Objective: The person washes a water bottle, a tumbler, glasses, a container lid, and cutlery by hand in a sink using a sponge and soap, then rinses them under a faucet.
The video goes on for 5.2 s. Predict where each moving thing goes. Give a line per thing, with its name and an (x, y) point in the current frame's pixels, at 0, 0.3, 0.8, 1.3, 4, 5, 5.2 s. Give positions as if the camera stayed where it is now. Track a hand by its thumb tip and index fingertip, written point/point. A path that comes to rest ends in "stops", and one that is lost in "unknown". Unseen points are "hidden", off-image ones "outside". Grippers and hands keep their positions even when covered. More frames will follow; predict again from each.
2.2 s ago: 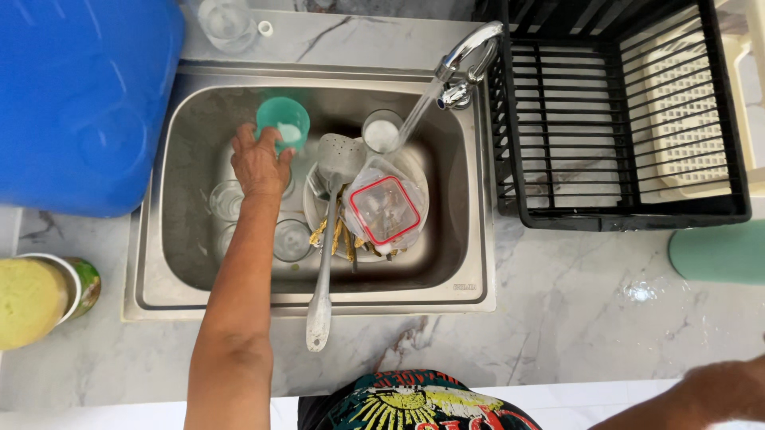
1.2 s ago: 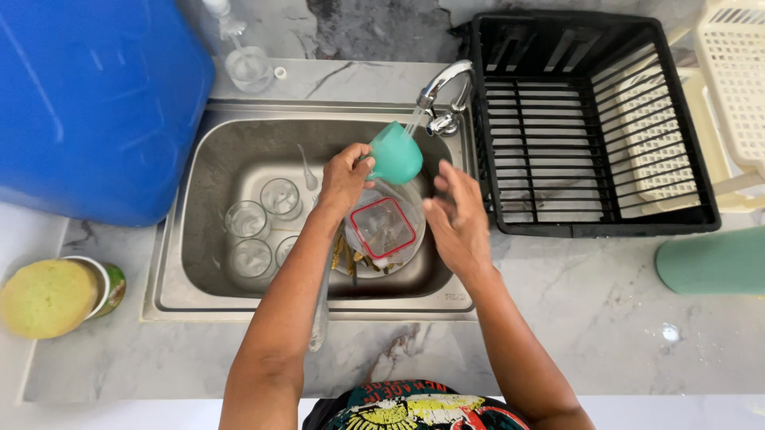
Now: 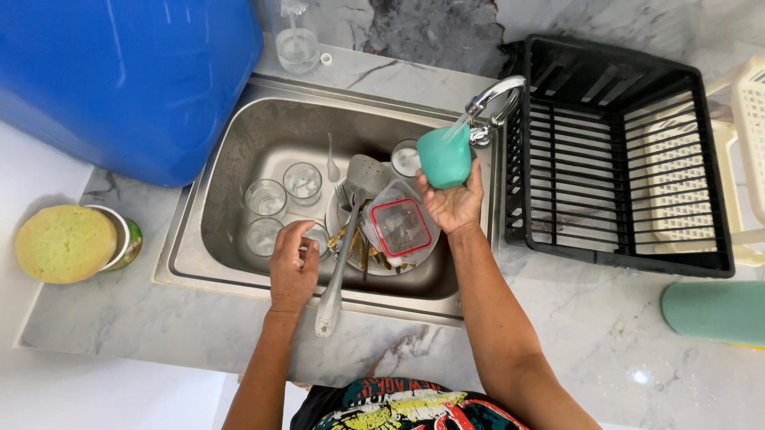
clear drinking glass: (408, 158) (408, 158) (408, 158) (408, 158) (418, 160) (440, 170) (438, 165)
left hand: (315, 251)/(313, 230) (318, 253)/(316, 231) (318, 253)/(317, 230) (318, 253)/(317, 231) (430, 181)/(414, 177) (447, 143)/(423, 144) (464, 163)/(428, 138)
right hand: (477, 165)/(433, 165) (461, 178)/(451, 151) (430, 166)/(464, 146) (476, 160)/(448, 165) outside/(754, 246) (432, 201)/(452, 179) (425, 197)/(453, 164)

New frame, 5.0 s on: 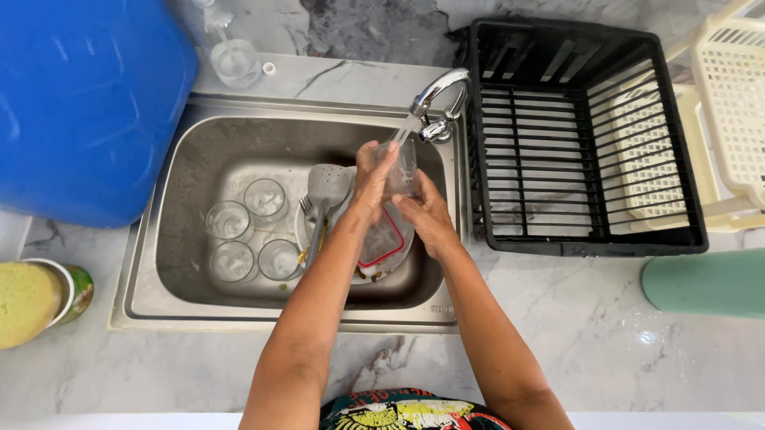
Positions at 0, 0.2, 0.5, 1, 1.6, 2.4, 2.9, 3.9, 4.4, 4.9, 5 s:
clear drinking glass: (399, 167) (396, 162) (389, 157) (390, 166) (383, 178) (391, 168) (394, 177) hidden hidden hidden hidden
left hand: (398, 140)/(378, 142) (418, 159)/(380, 136) (397, 185)/(361, 141) (258, 261)/(226, 240) (260, 263)/(236, 243) (262, 264)/(239, 244) (264, 262)/(242, 242) (255, 275)/(234, 257) (270, 238)/(249, 206) (286, 227)/(264, 184) (288, 226)/(268, 184)
right hand: (392, 201)/(413, 174) (384, 198)/(412, 160) (370, 171)/(391, 153) (417, 150)/(368, 161) (412, 161)/(383, 167) (417, 154)/(384, 181) (381, 192)/(409, 173) (699, 49)/(710, 17) unknown

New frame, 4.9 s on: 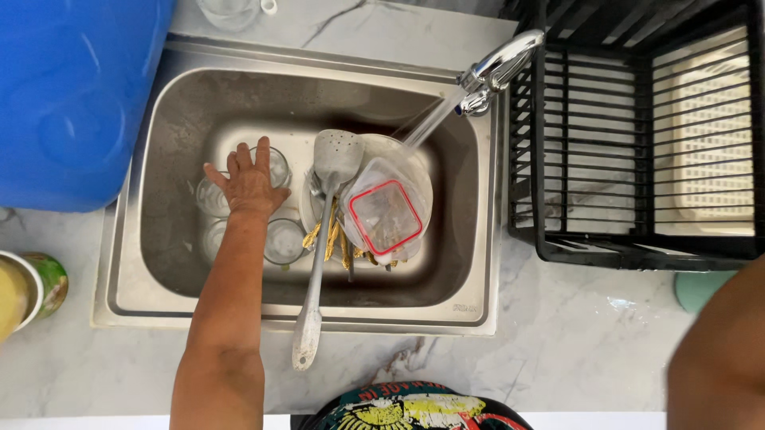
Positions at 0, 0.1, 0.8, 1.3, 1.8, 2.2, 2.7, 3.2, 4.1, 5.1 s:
clear drinking glass: (268, 170) (266, 170) (389, 191) (437, 161) (450, 159) (447, 157) (431, 166) (438, 180) (414, 170) (419, 177)
left hand: (288, 197)/(263, 147) (291, 196)/(267, 146) (395, 183)/(365, 126) (406, 123)/(387, 125) (436, 114)/(434, 124) (463, 141)/(417, 104) (453, 127)/(403, 106) (416, 147)/(401, 116) (249, 271)/(223, 250) (254, 272)/(231, 251)
right hand: (759, 139)/(708, 143) (723, 140)/(671, 146) (458, 96)/(473, 95) (444, 81)/(475, 82) (439, 90)/(471, 93) (457, 85)/(475, 96) (455, 87)/(478, 80) (398, 174)/(430, 129) (382, 176)/(427, 126) (400, 177)/(428, 146)

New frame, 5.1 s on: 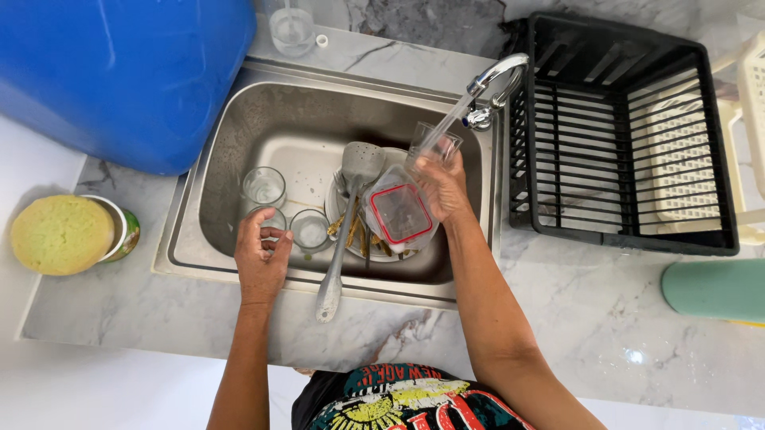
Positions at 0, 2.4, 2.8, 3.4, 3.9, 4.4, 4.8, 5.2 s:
clear glass mug with handle: (263, 186) (267, 182) (330, 138) (420, 148) (432, 153) (425, 149) stops
left hand: (288, 240)/(273, 218) (292, 198)/(257, 161) (348, 164)/(325, 121) (434, 148)/(400, 125) (442, 138)/(417, 129) (449, 155)/(407, 134) (448, 157)/(408, 121) (448, 155)/(406, 120)

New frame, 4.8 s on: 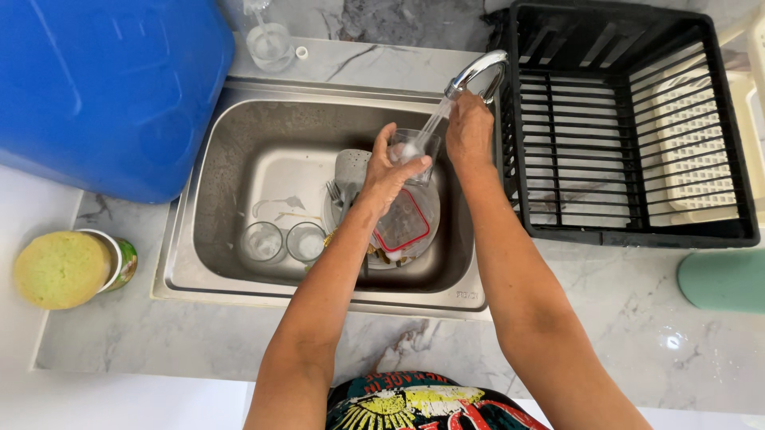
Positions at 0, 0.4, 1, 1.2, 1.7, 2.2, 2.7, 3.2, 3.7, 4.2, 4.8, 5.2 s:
clear glass mug with handle: (412, 155) (412, 157) (415, 149) (417, 147) (413, 146) (415, 144) (407, 145) (422, 137) (419, 140) (417, 141) (415, 159) (401, 199)
left hand: (438, 160)/(397, 125) (438, 158)/(395, 124) (445, 148)/(401, 112) (446, 150)/(402, 113) (445, 157)/(404, 113) (400, 169)/(360, 134) (386, 188)/(350, 160) (394, 187)/(359, 157) (393, 190)/(358, 162) (393, 193)/(361, 167) (412, 204)/(371, 158) (369, 179)/(382, 189)
right hand: (457, 97)/(452, 95) (461, 104)/(455, 104) (452, 112)/(449, 113) (455, 109)/(451, 116) (425, 134)/(427, 130) (407, 163)/(415, 163) (439, 138)/(432, 155) (436, 136)/(437, 146) (416, 154)/(423, 154) (448, 136)/(438, 153) (416, 159)/(423, 160) (391, 242)/(396, 179)

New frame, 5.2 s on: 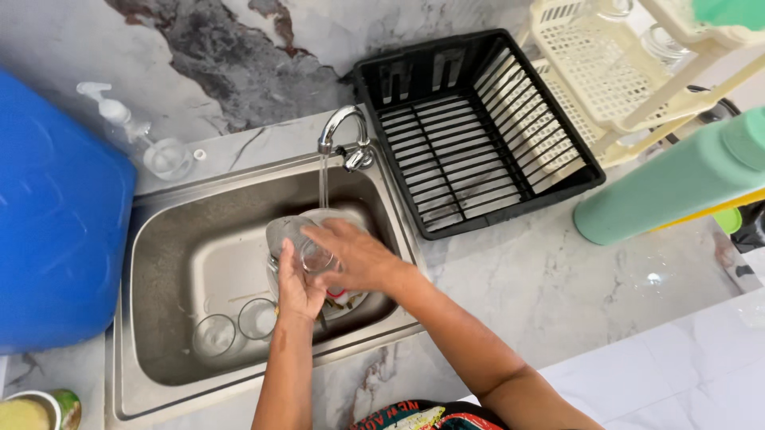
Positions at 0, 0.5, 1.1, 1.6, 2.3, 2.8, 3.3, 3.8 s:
clear glass mug with handle: (318, 248) (455, 108) (596, 51) hidden hidden hidden hidden hidden
gray slotted spatula: (281, 242) (288, 290) (290, 280) (284, 285) (283, 285) (281, 277) (302, 278) (300, 281)
left hand: (285, 241)/(303, 245) (301, 311)/(274, 290) (273, 344)/(268, 324) (290, 333)/(286, 322) (301, 326)/(292, 304) (296, 327)/(290, 302) (315, 303)/(313, 291) (244, 351)/(231, 306)
right hand: (316, 290)/(302, 234) (440, 144)/(479, 101) (572, 87)/(615, 35) unknown

